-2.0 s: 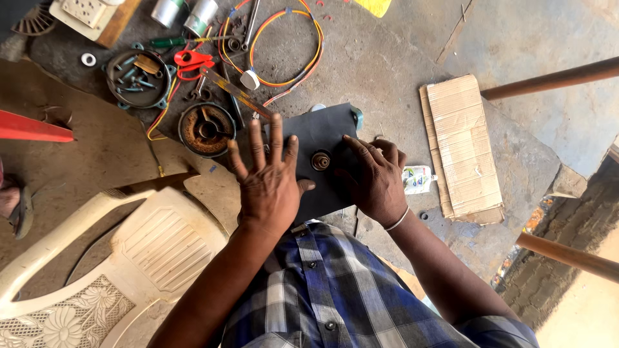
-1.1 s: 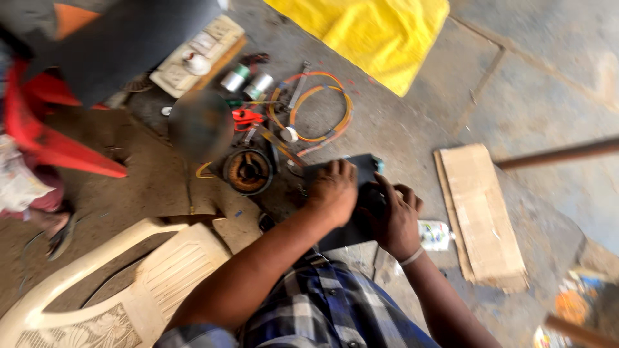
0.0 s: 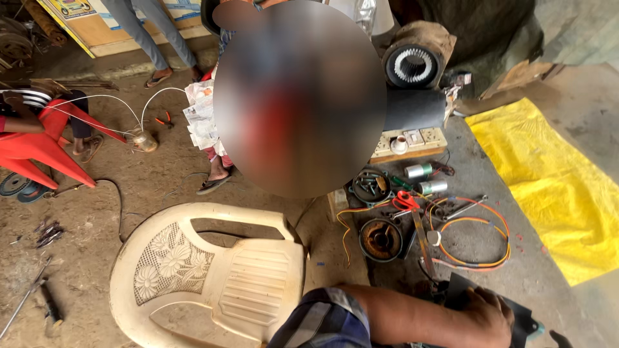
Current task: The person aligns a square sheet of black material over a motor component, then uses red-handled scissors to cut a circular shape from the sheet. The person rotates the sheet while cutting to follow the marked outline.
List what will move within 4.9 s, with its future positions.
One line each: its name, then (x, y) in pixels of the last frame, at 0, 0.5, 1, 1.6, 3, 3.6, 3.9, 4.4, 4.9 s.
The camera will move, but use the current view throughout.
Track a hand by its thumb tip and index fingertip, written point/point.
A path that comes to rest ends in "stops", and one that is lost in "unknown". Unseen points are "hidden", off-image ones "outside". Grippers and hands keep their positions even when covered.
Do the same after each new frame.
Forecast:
square black sheet with center hole: (488, 311) (486, 308) (480, 319) (484, 313) (478, 335) (476, 336) (477, 334) (483, 334) (486, 333)
left hand: (478, 347)/(493, 312) (489, 347)/(495, 303) outside/(507, 314) outside/(511, 294) outside/(519, 324) outside/(513, 313) outside/(517, 334) outside/(522, 333) outside/(507, 314)
right hand: (470, 305)/(513, 287) (460, 296)/(500, 278) (508, 336)/(567, 329) (468, 300)/(520, 289) (511, 345)/(583, 345) (525, 321)/(593, 323) outside outside/(536, 346) outside/(531, 319)

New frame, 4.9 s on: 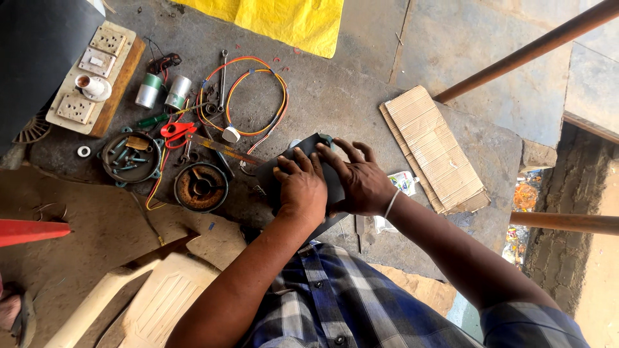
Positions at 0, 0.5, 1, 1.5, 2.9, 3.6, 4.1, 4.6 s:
left hand: (320, 220)/(310, 152) (321, 220)/(303, 155) (323, 223)/(296, 154) (326, 222)/(301, 165) (313, 223)/(286, 161) (311, 219)/(284, 164) (294, 213)/(287, 169) (283, 201)/(291, 168)
right hand: (330, 220)/(319, 147) (323, 225)/(302, 147) (329, 226)/(294, 148) (325, 227)/(291, 151) (327, 225)/(278, 155) stops

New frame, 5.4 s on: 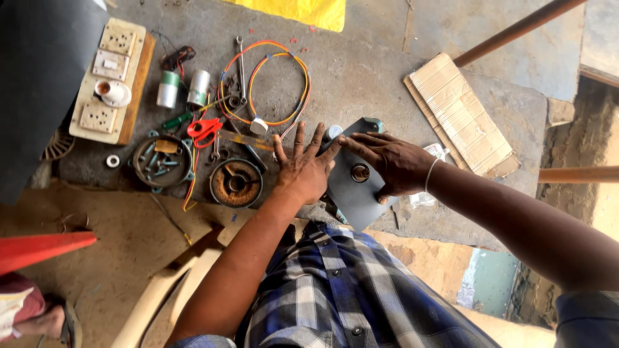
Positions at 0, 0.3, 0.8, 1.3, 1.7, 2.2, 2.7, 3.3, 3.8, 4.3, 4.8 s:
left hand: (330, 164)/(342, 138) (334, 153)/(344, 129) (345, 172)/(346, 134) (362, 211)/(342, 136) stops
right hand: (382, 210)/(339, 134) (380, 207)/(340, 134) (379, 206)/(341, 132) (379, 210)/(345, 131) (382, 210)/(355, 130) (369, 203)/(368, 152) (368, 208)/(366, 148) (373, 217)/(388, 160) (374, 218)/(383, 160) (372, 220)/(381, 158) (381, 212)/(395, 156)

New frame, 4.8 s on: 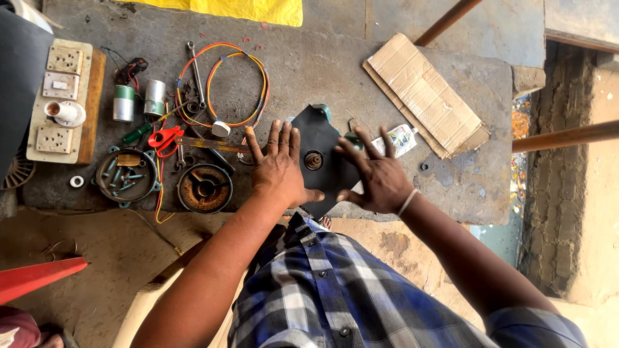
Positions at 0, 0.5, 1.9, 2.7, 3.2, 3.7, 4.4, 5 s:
left hand: (320, 201)/(293, 127) (321, 200)/(293, 127) (321, 201)/(293, 127) (312, 206)/(292, 127) (311, 208)/(293, 127) (312, 206)/(292, 127) (313, 209)/(296, 129) (285, 196)/(295, 178)
right hand: (336, 197)/(343, 139) (342, 210)/(348, 149) (332, 216)/(323, 165) (333, 232)/(320, 178) (320, 221)/(316, 167) (309, 219)/(310, 168) (320, 183)/(313, 124) (409, 185)/(456, 152)

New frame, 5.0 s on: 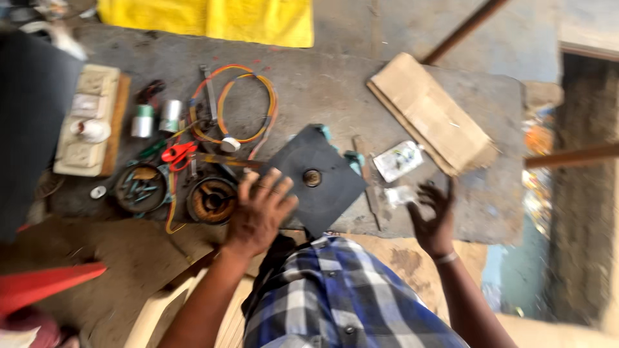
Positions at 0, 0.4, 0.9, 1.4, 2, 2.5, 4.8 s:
square black sheet with center hole: (311, 179) (233, 199) (109, 232) (127, 251) (136, 256) (133, 256) outside
left hand: (285, 211)/(295, 194) (239, 189)/(233, 179) (119, 288)/(122, 291) (136, 302)/(132, 307) (140, 300)/(138, 304) (139, 301)/(134, 304) outside
right hand: (408, 203)/(453, 171) (473, 184)/(437, 167) (390, 201)/(399, 162) (364, 178)/(340, 166) (343, 158)/(323, 172) (341, 153)/(328, 163) unknown

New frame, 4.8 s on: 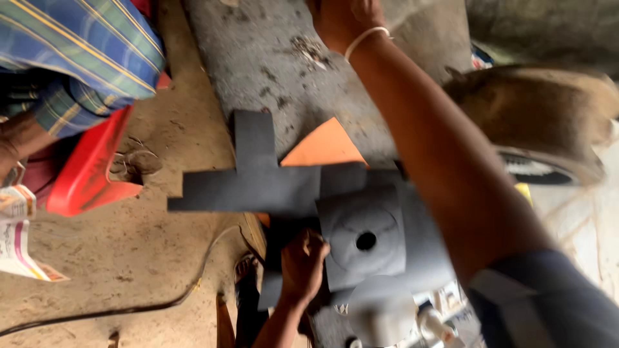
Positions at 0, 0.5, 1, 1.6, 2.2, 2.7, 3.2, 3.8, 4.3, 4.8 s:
square black sheet with center hole: (363, 239) (378, 246) (457, 316) outside outside outside outside outside outside outside
rust-orange cloth rag: hidden (362, 23) outside outside outside outside stops
left hand: (331, 227)/(333, 231) (350, 222)/(343, 223) (476, 315)/(460, 272) outside outside outside outside outside outside outside

